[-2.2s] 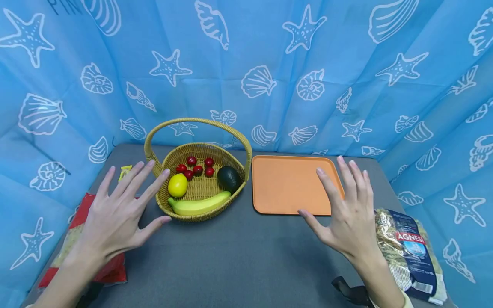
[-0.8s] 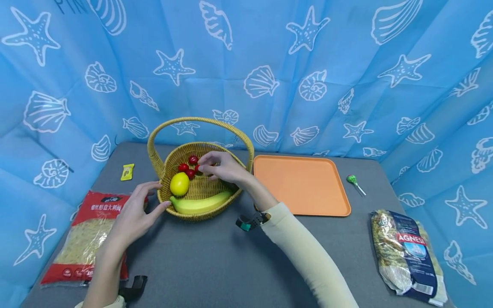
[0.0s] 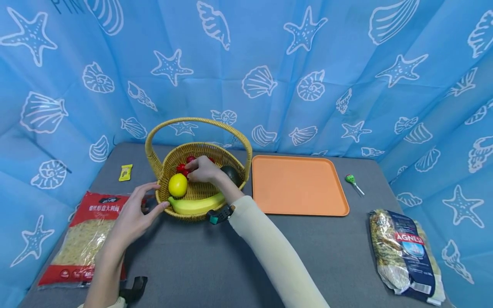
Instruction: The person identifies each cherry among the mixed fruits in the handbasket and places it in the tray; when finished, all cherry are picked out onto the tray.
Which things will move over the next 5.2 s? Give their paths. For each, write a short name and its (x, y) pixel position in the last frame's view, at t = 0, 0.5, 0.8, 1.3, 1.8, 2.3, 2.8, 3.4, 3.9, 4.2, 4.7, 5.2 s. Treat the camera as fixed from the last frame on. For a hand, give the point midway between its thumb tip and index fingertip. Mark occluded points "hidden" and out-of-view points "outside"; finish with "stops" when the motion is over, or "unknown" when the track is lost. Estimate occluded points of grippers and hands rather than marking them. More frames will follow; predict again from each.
red cherry: (186, 173) (186, 171) (190, 174) (244, 182) (271, 165) (264, 163) stops
right hand: (191, 173) (189, 174) (194, 175) (245, 184) (273, 166) (268, 163) (270, 160) (255, 170) (211, 173) (198, 168) (196, 167) (193, 169)

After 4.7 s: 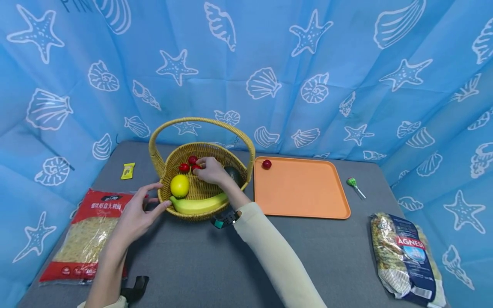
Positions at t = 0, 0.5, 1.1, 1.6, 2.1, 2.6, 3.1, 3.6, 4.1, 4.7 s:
red cherry: (199, 167) (194, 166) (203, 176) (256, 177) (283, 164) stops
right hand: (199, 167) (195, 169) (207, 178) (261, 179) (287, 165) (287, 164) (289, 159) (265, 173) (211, 165) (202, 158)

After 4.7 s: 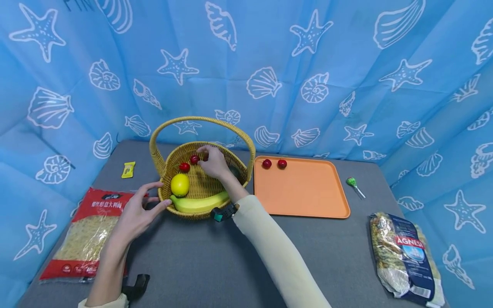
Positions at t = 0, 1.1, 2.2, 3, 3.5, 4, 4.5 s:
red cherry: (204, 157) (190, 166) (301, 162) (296, 164) stops
right hand: (202, 158) (193, 167) (303, 162) (298, 164) (299, 163) (287, 166) (237, 184)

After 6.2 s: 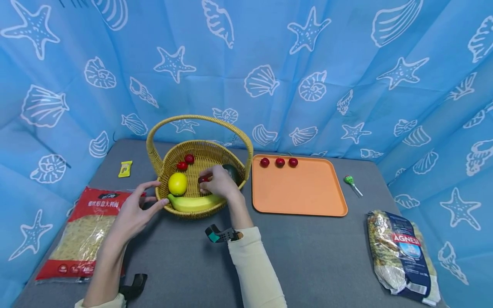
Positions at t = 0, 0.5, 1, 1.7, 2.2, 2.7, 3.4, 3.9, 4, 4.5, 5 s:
red cherry: (203, 180) (203, 177) (245, 181) (265, 186) stops
red cherry: (190, 159) (190, 159) (190, 159) (190, 159) (190, 159) (190, 159) (190, 159) (189, 159) (188, 161) (193, 162) (208, 183)
right hand: (204, 181) (205, 179) (247, 184) (269, 188) (268, 187) (264, 185) (202, 161) (194, 159) (194, 160) (195, 164) (213, 183)

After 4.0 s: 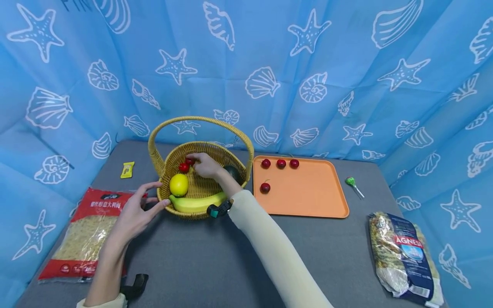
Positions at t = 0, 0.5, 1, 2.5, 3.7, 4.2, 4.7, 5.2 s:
red cherry: (190, 162) (194, 163) (209, 184) (280, 188) stops
right hand: (195, 161) (197, 165) (214, 184) (283, 188) (219, 179) (191, 161) (187, 166) (190, 161)

